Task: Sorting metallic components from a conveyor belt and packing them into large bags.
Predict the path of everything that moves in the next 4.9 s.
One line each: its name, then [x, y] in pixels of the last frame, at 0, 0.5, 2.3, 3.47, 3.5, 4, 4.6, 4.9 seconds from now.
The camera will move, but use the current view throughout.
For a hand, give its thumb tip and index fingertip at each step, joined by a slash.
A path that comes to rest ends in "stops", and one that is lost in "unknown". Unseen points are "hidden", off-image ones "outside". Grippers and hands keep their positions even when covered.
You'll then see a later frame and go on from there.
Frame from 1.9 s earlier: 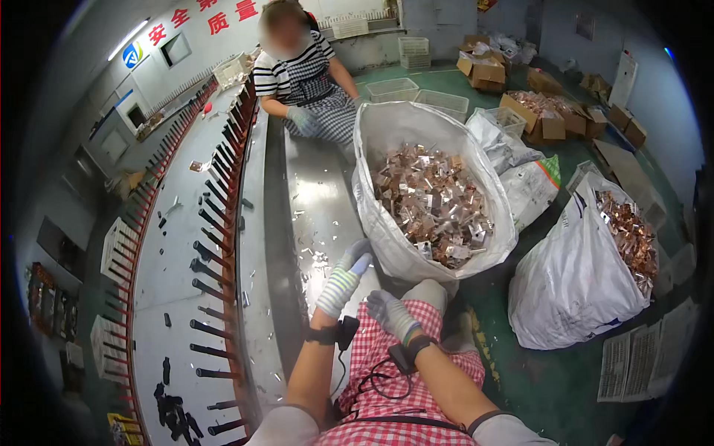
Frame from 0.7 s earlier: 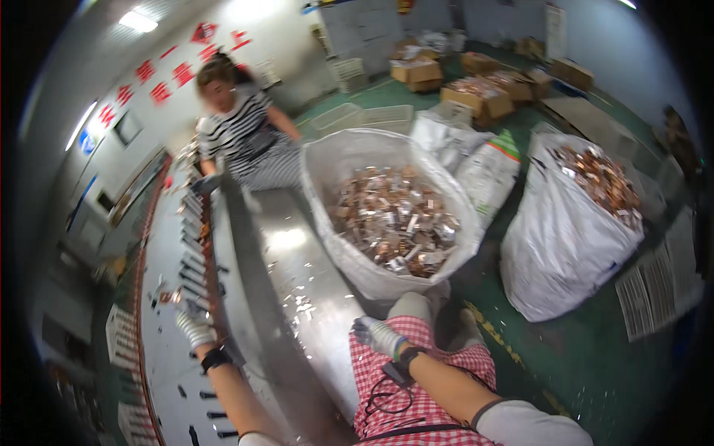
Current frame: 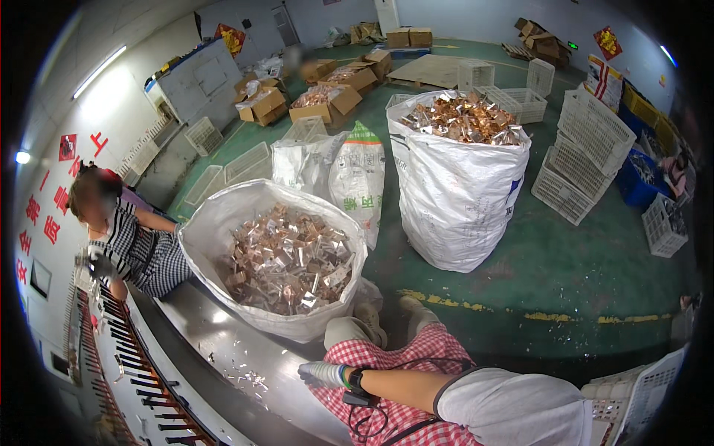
copper and silver metal part: hidden hidden [106, 372] [143, 427] [145, 421] [104, 435] hidden hidden
left hand: outside [190, 349]/[186, 329] [152, 349]/[137, 335] [150, 427]/[144, 425] [151, 429]/[146, 426] unknown

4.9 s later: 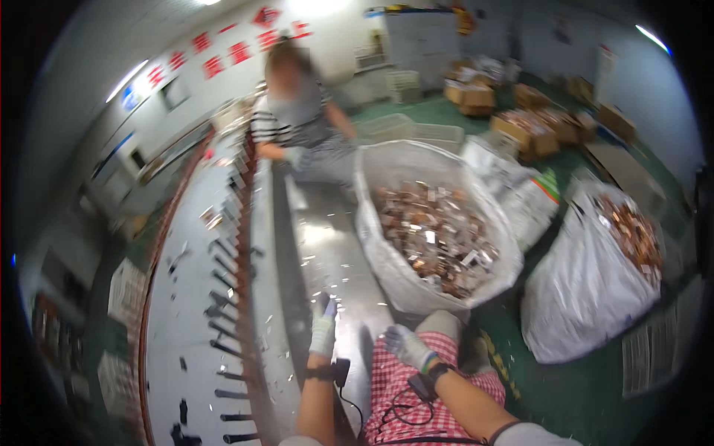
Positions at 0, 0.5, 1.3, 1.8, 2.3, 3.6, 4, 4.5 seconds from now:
large white sack of copper and silver parts: [435, 229] [435, 229] [428, 234] [429, 232] [429, 236] [425, 253] [432, 253] [451, 276]
left hand: [332, 302]/[327, 293] [210, 259]/[200, 260] [180, 240]/[185, 234] [401, 250]/[397, 254] [351, 306]/[348, 307] [398, 311]/[386, 315] [405, 335]/[398, 334] [442, 385]/[431, 383]
right hand: [394, 326]/[386, 330] [399, 323]/[394, 325] [521, 245]/[513, 250] [523, 280]/[526, 279] [512, 273]/[511, 283] [502, 269]/[502, 279] [516, 278]/[516, 288] [547, 310]/[543, 317]

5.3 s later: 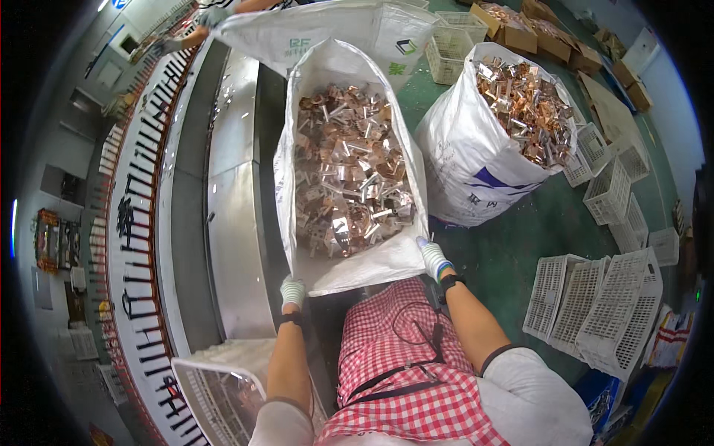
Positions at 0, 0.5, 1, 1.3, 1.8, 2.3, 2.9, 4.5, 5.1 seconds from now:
large white sack of copper and silver parts: [349, 169] [385, 226] [386, 276] [398, 287] [391, 295] [388, 280] [405, 288] [369, 273] [316, 195]
left hand: [298, 282]/[295, 279] [332, 332]/[329, 329] [354, 367]/[353, 365] [387, 369]/[386, 364] [407, 375]/[405, 372] [393, 380]/[391, 380] [422, 407]/[421, 404] [426, 363]/[423, 363] [314, 191]/[311, 206]
right hand: [414, 237]/[414, 243] [450, 286]/[444, 285] [458, 312]/[450, 316] [472, 291]/[467, 293] [479, 290]/[475, 291] [491, 298]/[488, 298] [513, 308]/[514, 306] [448, 99]/[441, 94] [352, 61]/[357, 69]

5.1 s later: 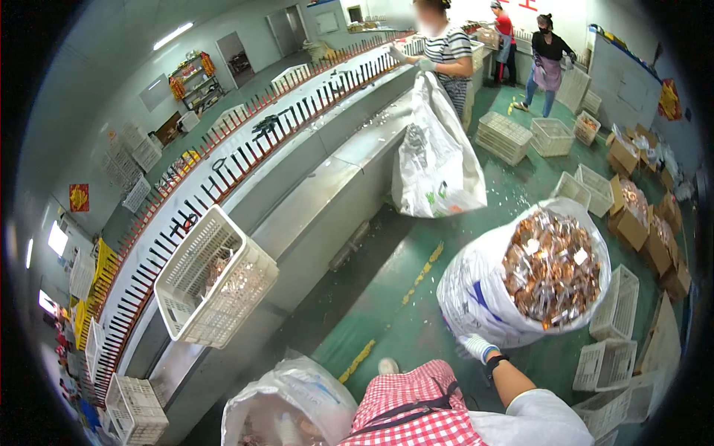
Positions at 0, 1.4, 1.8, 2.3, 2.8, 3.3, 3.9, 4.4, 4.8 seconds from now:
white woven sack with green and orange print: [435, 158] [440, 147] [425, 141] [418, 147] [413, 156] [418, 159] [407, 157] [414, 151] [424, 153]
left hand: [286, 414]/[280, 410] [371, 147]/[371, 150] [382, 126]/[381, 121] [358, 133]/[353, 132] [347, 149]/[344, 154] [366, 129]/[366, 122] [343, 135]/[341, 132] [339, 143]/[339, 134] [347, 148]/[349, 140]
right hand: [460, 339]/[458, 344] [438, 164]/[439, 161] [382, 146]/[392, 144] [435, 157]/[441, 171] [432, 143]/[434, 159] [443, 151]/[445, 166] [442, 155]/[441, 168] [442, 132]/[443, 145] [441, 152]/[446, 160]

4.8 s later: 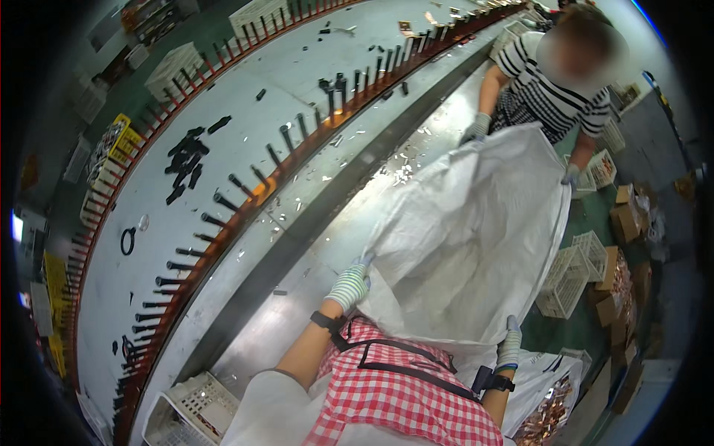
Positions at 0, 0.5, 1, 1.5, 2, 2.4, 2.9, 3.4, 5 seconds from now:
white woven sack with green and orange print: [469, 243] [457, 233] [455, 226] [443, 232] [467, 254] [467, 254] [467, 254] [467, 254] [462, 173]
tape-wrapped weight bar: hidden hidden hidden hidden hidden hidden hidden [370, 345] [409, 183]
bunch of copper metal parts: [405, 27] [405, 27] [405, 27] [405, 27] [405, 27] [405, 27] [405, 27] [405, 27] [198, 151]
left hand: [369, 279]/[373, 254] [369, 256]/[372, 229] [370, 248]/[364, 224] [362, 383]/[352, 377] [355, 398]/[356, 400] [334, 326]/[332, 319] [330, 335]/[329, 327] [367, 348]/[366, 347] [202, 150]/[205, 147]
right hand: [510, 320]/[508, 320] [500, 306]/[506, 301] [518, 290]/[513, 288] [526, 255]/[518, 254] [474, 331]/[476, 324] [415, 374]/[419, 366] [414, 373]/[415, 367] [402, 382]/[413, 369] [459, 183]/[439, 188]

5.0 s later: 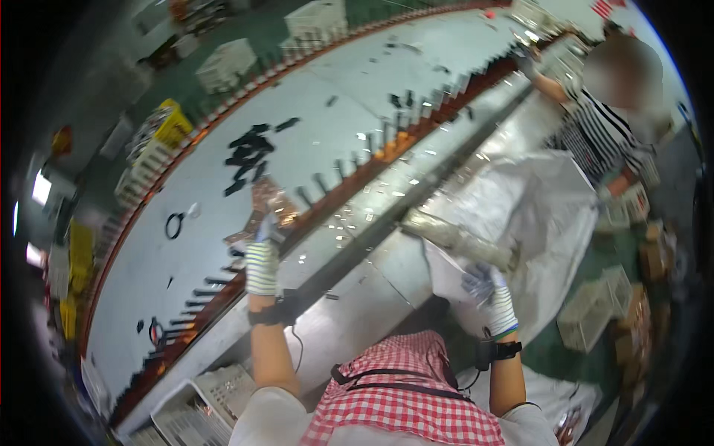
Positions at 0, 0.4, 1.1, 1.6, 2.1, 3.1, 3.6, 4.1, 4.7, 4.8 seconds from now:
white woven sack with green and orange print: [513, 234] [514, 251] stops
bunch of copper metal parts: [266, 210] [324, 180] [517, 264] hidden hidden hidden hidden hidden hidden hidden
left hand: [270, 218]/[272, 210] [370, 219]/[369, 199] [385, 361]/[382, 354] [393, 351]/[390, 341] [351, 331]/[349, 327] [326, 270]/[321, 260] [315, 254]/[314, 235] [286, 293]/[277, 290] [278, 280]/[271, 263] [283, 283]/[279, 267]
right hand: [503, 270]/[486, 266] [516, 347]/[501, 339] [478, 395]/[469, 395] [469, 397]/[462, 394] [475, 378]/[468, 374] [352, 285]/[355, 278] [330, 278]/[328, 274] [315, 257]/[314, 251] [319, 304]/[322, 306] [329, 290]/[333, 291]

